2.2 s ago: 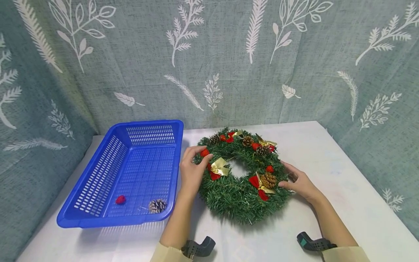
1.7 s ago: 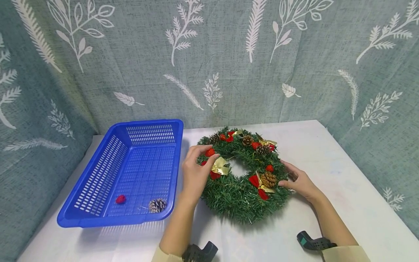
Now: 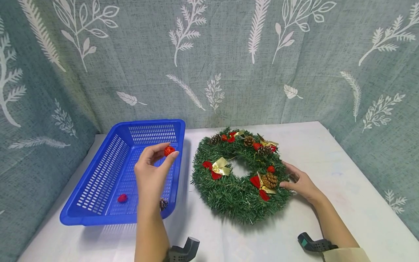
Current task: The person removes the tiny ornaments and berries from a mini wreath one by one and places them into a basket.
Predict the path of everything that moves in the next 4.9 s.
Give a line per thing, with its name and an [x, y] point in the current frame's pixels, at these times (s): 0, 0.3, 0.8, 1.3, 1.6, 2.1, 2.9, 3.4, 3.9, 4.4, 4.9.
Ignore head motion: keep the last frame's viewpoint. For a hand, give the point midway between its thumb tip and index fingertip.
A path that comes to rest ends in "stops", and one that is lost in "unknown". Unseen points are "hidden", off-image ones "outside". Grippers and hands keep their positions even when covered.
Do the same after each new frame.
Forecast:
small red berry ornament: [169, 151] [165, 151] [161, 151] [140, 210] stops
left hand: [169, 148] [165, 148] [160, 147] [154, 143] [156, 142] [169, 142] [183, 144] [192, 144] [211, 146] [225, 145] [242, 149]

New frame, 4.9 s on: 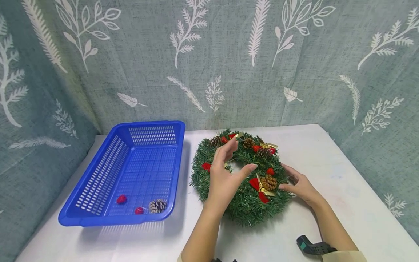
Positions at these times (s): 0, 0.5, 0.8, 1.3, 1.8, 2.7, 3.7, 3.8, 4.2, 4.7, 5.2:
brown pine cone: [269, 183] [269, 183] [269, 183] [269, 183] [268, 183] [268, 183] [269, 178] [270, 178] [271, 175] [270, 173] [259, 165]
left hand: [241, 151] [257, 159] [259, 164] [269, 173] [268, 178] [265, 180] [266, 175] [267, 176] [268, 172] [267, 170] [256, 162]

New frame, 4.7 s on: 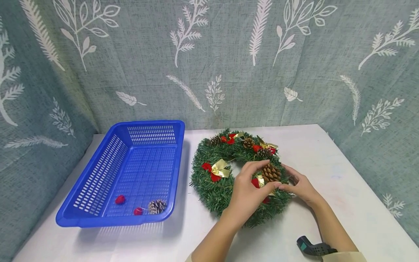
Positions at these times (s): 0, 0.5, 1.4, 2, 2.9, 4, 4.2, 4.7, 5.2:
brown pine cone: [271, 173] [259, 165] [233, 155] [205, 146] [173, 147] [147, 153] [144, 155] [149, 177] [149, 177]
left hand: [269, 170] [257, 163] [231, 152] [201, 144] [172, 144] [142, 152] [139, 152] [136, 153] [147, 147]

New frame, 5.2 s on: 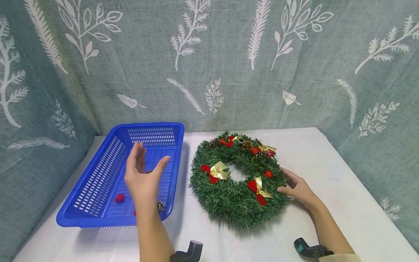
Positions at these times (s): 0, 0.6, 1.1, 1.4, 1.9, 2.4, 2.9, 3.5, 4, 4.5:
left hand: [148, 149] [166, 146] [181, 145] [203, 148] [221, 151] [244, 152] [264, 160] [271, 168] [266, 170] [265, 172]

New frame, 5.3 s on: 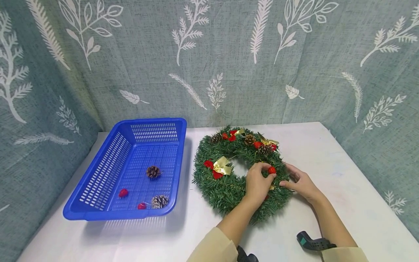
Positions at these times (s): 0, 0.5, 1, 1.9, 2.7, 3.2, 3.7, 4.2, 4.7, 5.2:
small red berry ornament: [272, 170] [271, 169] [269, 167] [273, 172] [252, 164] [232, 159] [206, 152] [186, 149] [168, 149] [153, 154]
left hand: [268, 169] [267, 168] [266, 165] [271, 170] [252, 163] [230, 159] [204, 151] [184, 148] [165, 147] [151, 151]

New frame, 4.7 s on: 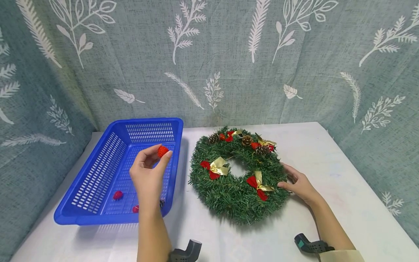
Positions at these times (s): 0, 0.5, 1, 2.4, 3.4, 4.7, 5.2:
small red berry ornament: [163, 151] [148, 156] [157, 189] stops
left hand: [160, 149] [146, 153] [142, 151] [191, 145] [253, 136] [260, 148] [258, 148]

